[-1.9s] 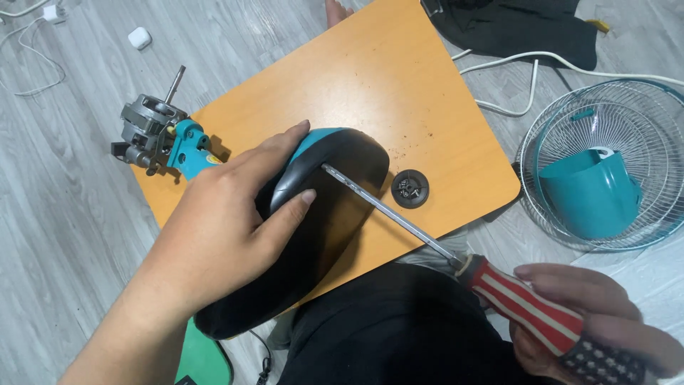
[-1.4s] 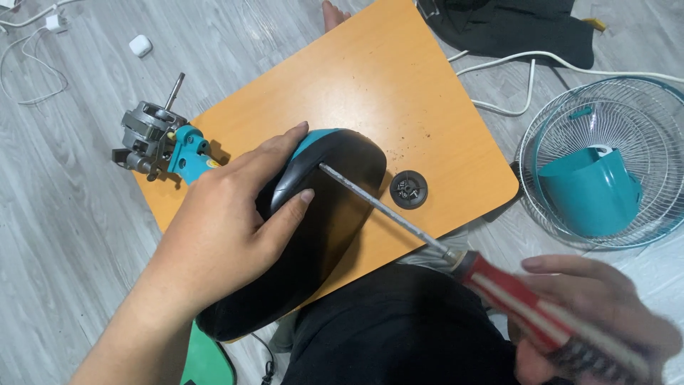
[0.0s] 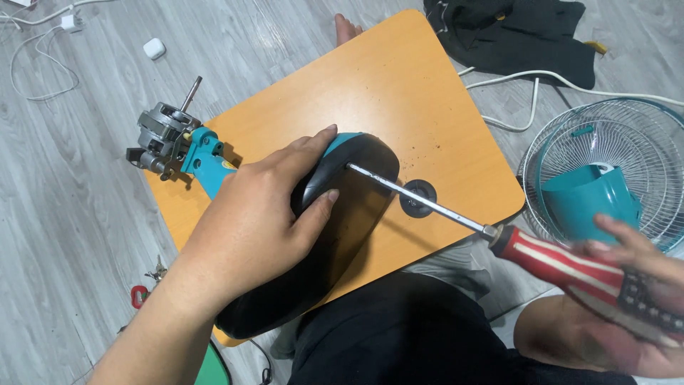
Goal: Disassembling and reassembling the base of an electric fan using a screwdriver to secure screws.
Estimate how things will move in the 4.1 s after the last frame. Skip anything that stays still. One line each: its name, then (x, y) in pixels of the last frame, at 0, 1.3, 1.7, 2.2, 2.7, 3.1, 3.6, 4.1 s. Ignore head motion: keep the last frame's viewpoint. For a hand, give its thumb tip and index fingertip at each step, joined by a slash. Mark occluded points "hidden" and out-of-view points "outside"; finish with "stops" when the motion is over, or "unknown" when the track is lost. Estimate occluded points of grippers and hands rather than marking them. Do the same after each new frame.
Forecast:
right hand: (585, 336)/(609, 266) (576, 313)/(612, 249) (604, 327)/(652, 290) (598, 321)/(657, 286) (573, 327)/(646, 321) (621, 323)/(654, 284) (597, 315)/(646, 243) (591, 320)/(638, 275)

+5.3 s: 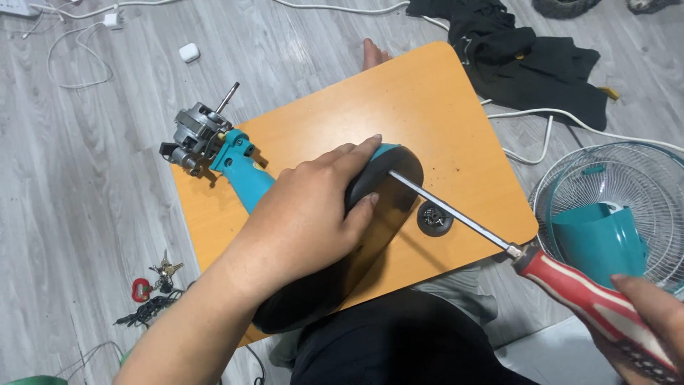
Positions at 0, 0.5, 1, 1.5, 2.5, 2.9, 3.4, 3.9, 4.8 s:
screwdriver with American flag handle: (527, 259) (529, 248) (523, 258) (517, 272) (561, 296) (450, 346) (357, 298) stops
teal fan body with round base and motor: (355, 210) (353, 213) (362, 209) (361, 209) (361, 212) (359, 215) (300, 237) (302, 238) (299, 228)
left hand: (364, 203)/(368, 141) (360, 204)/(365, 141) (372, 205)/(376, 145) (372, 206)/(376, 146) (368, 217)/(377, 149) (367, 214)/(372, 149) (312, 314)/(289, 210) (272, 331)/(254, 256) (306, 304)/(277, 220)
right hand: (594, 333)/(605, 281) (612, 309)/(597, 288) (563, 285)/(566, 232) (527, 299)/(500, 245) (589, 317)/(540, 266) (481, 339)/(443, 343) (367, 304)/(358, 295) (369, 301)/(347, 291) (366, 303)/(345, 293)

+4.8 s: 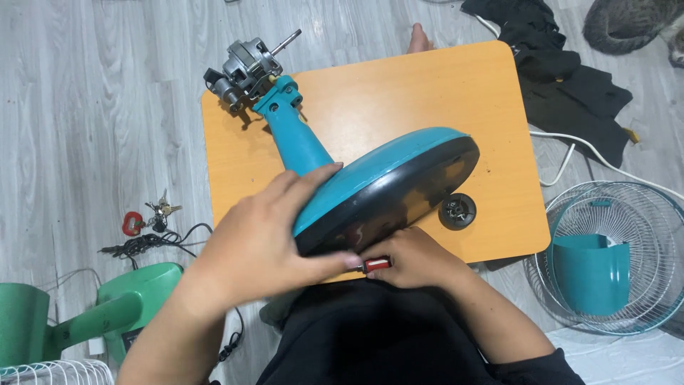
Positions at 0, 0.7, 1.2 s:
screwdriver with American flag handle: (367, 265) (369, 268) (475, 240)
teal fan body with round base and motor: (353, 180) (322, 199) (322, 200)
left hand: (344, 253)/(329, 168) (281, 278)/(258, 215) (285, 276)/(264, 213)
right hand: (376, 276)/(357, 262) (371, 281)/(361, 261) (428, 230)/(456, 192)

